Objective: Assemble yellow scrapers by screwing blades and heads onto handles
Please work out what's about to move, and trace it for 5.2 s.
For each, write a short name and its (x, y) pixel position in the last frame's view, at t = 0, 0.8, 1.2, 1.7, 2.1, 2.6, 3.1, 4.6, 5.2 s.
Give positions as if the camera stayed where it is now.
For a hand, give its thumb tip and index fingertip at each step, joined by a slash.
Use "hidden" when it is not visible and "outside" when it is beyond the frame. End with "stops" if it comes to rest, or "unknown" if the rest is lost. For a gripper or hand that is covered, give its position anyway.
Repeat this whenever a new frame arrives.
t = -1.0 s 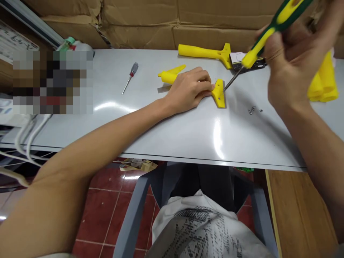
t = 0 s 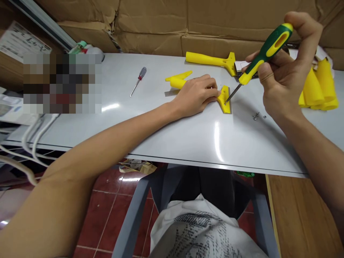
right hand: (258, 75)/(290, 17) (252, 74)/(284, 24) (253, 76)/(289, 22) (270, 74)/(290, 21) (253, 86)/(286, 25) (240, 97)/(278, 25) (232, 78)/(280, 17) (249, 75)/(283, 17) (245, 81)/(277, 22)

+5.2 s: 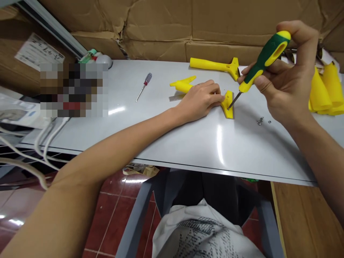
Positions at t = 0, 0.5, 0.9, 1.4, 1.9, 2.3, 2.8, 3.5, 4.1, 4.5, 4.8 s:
green and yellow screwdriver: (257, 69) (260, 72) (286, 53) (263, 67) (261, 68) (261, 67) (258, 68) (265, 72) (267, 72) (264, 72) (262, 71)
right hand: (250, 89)/(282, 33) (236, 86)/(287, 47) (272, 72)/(334, 9) (259, 79)/(291, 28) (259, 77)/(287, 28) (262, 83)/(285, 32) (244, 101)/(276, 27) (242, 84)/(284, 36) (272, 76)/(305, 18) (257, 83)/(295, 27) (257, 83)/(285, 29)

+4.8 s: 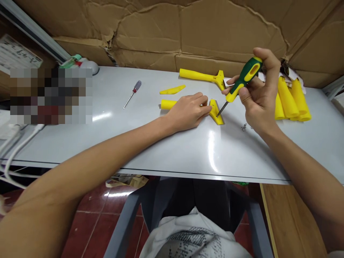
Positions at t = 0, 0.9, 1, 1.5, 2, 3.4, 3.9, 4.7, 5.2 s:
green and yellow screwdriver: (240, 85) (240, 87) (240, 86) (250, 73) (237, 99) (249, 106) hidden hidden hidden
left hand: (207, 111)/(208, 111) (207, 112)/(206, 113) (207, 112)/(206, 113) (207, 112)/(207, 112) (208, 112)/(207, 112) (209, 112)/(210, 111) (214, 113)/(216, 111) stops
right hand: (237, 95)/(255, 53) (230, 95)/(254, 60) (230, 96)/(254, 59) (245, 88)/(276, 34) (236, 102)/(231, 89) (238, 104)/(238, 107) (223, 105)/(225, 105) (220, 104)/(223, 94) (219, 104)/(222, 95)

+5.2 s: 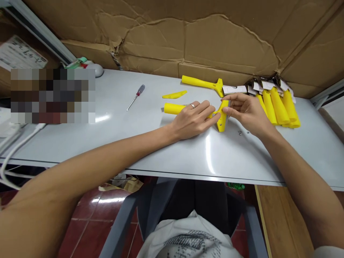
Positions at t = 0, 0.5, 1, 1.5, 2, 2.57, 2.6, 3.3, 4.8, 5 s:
left hand: (210, 116)/(216, 115) (211, 114)/(216, 114) (214, 114)/(213, 112) (216, 115)/(214, 108) (213, 114)/(215, 110) (214, 117)/(217, 112) (214, 117)/(217, 112) (213, 116)/(216, 113) (216, 118)/(216, 105) (215, 116)/(214, 98)
right hand: (218, 110)/(221, 103) (217, 109)/(221, 101) (219, 107)/(222, 108) (226, 103)/(227, 103) (220, 105)/(222, 108) (219, 108)/(227, 96) (218, 108)/(226, 97) (220, 107)/(225, 97) (231, 95)/(234, 99) (226, 101)/(229, 101)

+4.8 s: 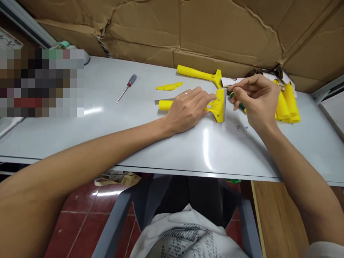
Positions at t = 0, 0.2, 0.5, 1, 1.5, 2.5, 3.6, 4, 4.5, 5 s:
left hand: (213, 111)/(213, 98) (212, 109)/(211, 89) (211, 109)/(211, 93) (206, 110)/(213, 93) (209, 112)/(211, 99) (213, 116)/(212, 99) (214, 111)/(213, 99) (215, 111)/(214, 100) (215, 112)/(214, 102) (209, 111)/(219, 100)
right hand: (230, 86)/(233, 91) (224, 92)/(228, 93) (217, 101)/(222, 101) (214, 102)/(223, 105) (226, 91)/(231, 92) (215, 99)/(217, 98) (212, 98)/(223, 96) (212, 100)/(222, 99) (212, 101)/(223, 103) (211, 103)/(219, 103)

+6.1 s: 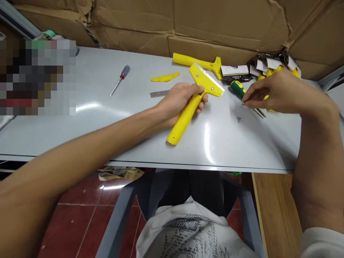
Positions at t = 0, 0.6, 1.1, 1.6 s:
yellow scraper with blade: (191, 106) (194, 116) stops
small metal nut: (243, 104) (217, 103) (219, 101) (218, 100)
left hand: (210, 88)/(204, 94) (214, 102)/(212, 106) stops
right hand: (246, 109)/(246, 105) (216, 106)/(219, 103) (213, 107)/(221, 99) (213, 107)/(220, 98)

